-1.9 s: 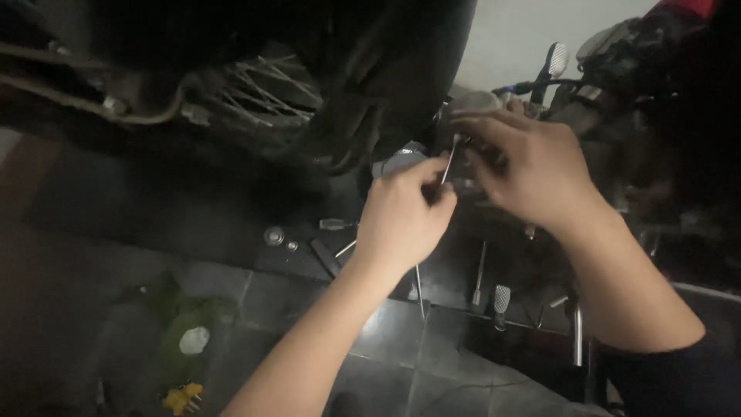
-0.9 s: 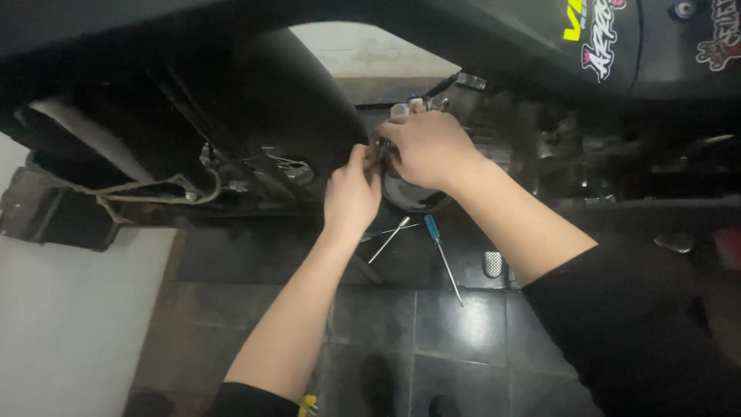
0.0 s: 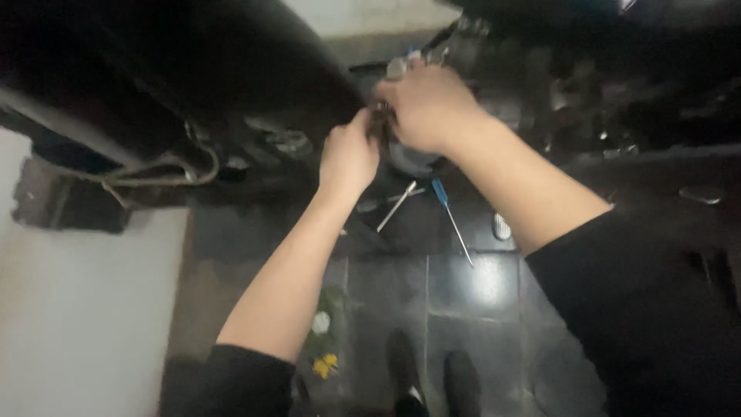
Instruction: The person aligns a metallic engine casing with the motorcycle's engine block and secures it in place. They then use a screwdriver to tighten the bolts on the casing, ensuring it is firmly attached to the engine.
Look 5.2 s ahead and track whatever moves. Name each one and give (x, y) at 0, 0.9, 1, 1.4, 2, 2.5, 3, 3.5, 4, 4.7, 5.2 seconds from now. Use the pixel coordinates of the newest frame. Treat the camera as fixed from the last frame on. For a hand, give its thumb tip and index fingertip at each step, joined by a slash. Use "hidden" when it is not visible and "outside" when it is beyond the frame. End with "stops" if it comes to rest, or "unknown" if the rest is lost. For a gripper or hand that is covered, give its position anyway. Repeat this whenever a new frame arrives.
small silver wrench: (379, 137) (369, 131) (367, 131) (375, 146) (369, 131) (376, 139) (370, 138) (378, 133) (371, 150) (374, 140) (381, 145)
left hand: (377, 131)/(379, 118) (369, 136)/(368, 114) (370, 136)/(369, 115) (384, 124)/(387, 133) (371, 134)/(371, 111) (384, 137)/(386, 134) (377, 133)/(378, 131) (379, 136)/(384, 124) (386, 125)/(387, 133) (379, 131)/(379, 123) (385, 142)/(387, 144)

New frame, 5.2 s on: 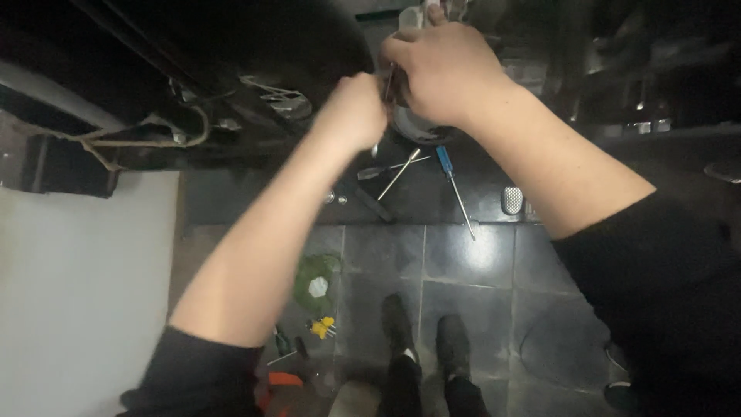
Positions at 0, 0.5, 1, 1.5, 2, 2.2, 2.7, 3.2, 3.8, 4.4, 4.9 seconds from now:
small silver wrench: (383, 107) (377, 98) (383, 93) (380, 111) (383, 107) (377, 121) (381, 103) (388, 118) (389, 122) (385, 97) (378, 117)
left hand: (388, 103)/(390, 105) (386, 92)/(383, 86) (372, 99)/(376, 67) (391, 74)/(392, 89) (393, 79)/(400, 100) (392, 93)/(394, 104) (383, 95)/(387, 81) (381, 81)/(385, 82) (388, 93)/(393, 87) (375, 111)/(373, 79) (384, 84)/(386, 98)
right hand: (401, 80)/(393, 60) (400, 79)/(384, 34) (405, 74)/(388, 43) (406, 83)/(390, 49) (403, 83)/(388, 58) (406, 78)/(386, 52) (399, 68)/(390, 62) (400, 73)/(382, 46) (397, 77)/(390, 60) (401, 67)/(388, 60) (417, 89)/(378, 57)

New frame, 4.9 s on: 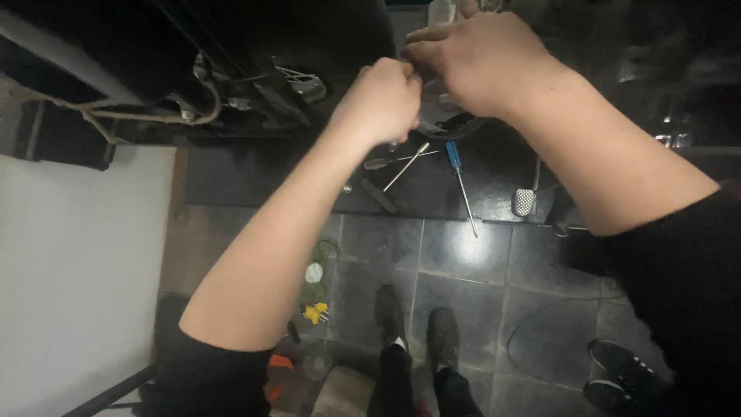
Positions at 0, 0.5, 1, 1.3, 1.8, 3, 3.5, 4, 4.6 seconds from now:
small silver wrench: (404, 107) (412, 104) (407, 80) (411, 92) (413, 95) (402, 92) (408, 91) (411, 90) (413, 106)
left hand: (415, 72)/(414, 88) (417, 81)/(422, 99) (397, 95)/(402, 65) (412, 82)/(406, 81) (407, 98)/(409, 92) (420, 67)/(415, 92) (418, 77)/(418, 102) (397, 105)/(400, 79) (422, 100)/(417, 112)
right hand: (449, 80)/(412, 43) (435, 78)/(418, 54) (441, 66)/(414, 43) (449, 78)/(412, 43) (450, 75)/(424, 59) (450, 70)/(419, 52) (441, 75)/(426, 60) (444, 74)/(428, 60) (454, 75)/(432, 49)

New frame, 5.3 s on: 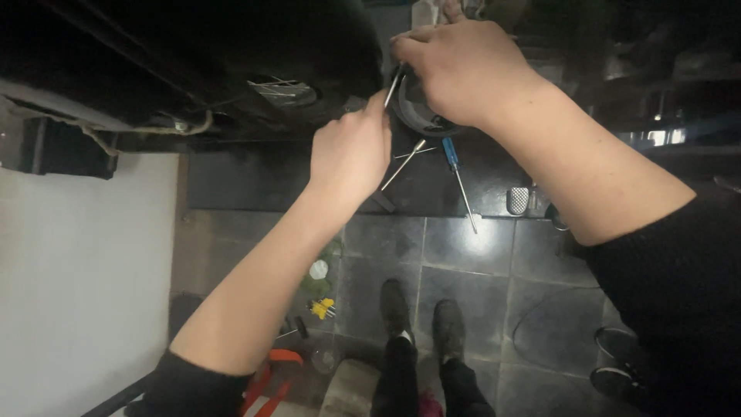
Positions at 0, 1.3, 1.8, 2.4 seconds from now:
small silver wrench: (388, 101) (382, 113) (394, 120) (393, 107)
left hand: (383, 124)/(381, 97) (403, 87)/(405, 103) (409, 96)/(413, 110) (397, 113)/(391, 96)
right hand: (432, 76)/(402, 51) (412, 77)/(394, 56) (413, 86)/(403, 73) (407, 67)/(394, 59)

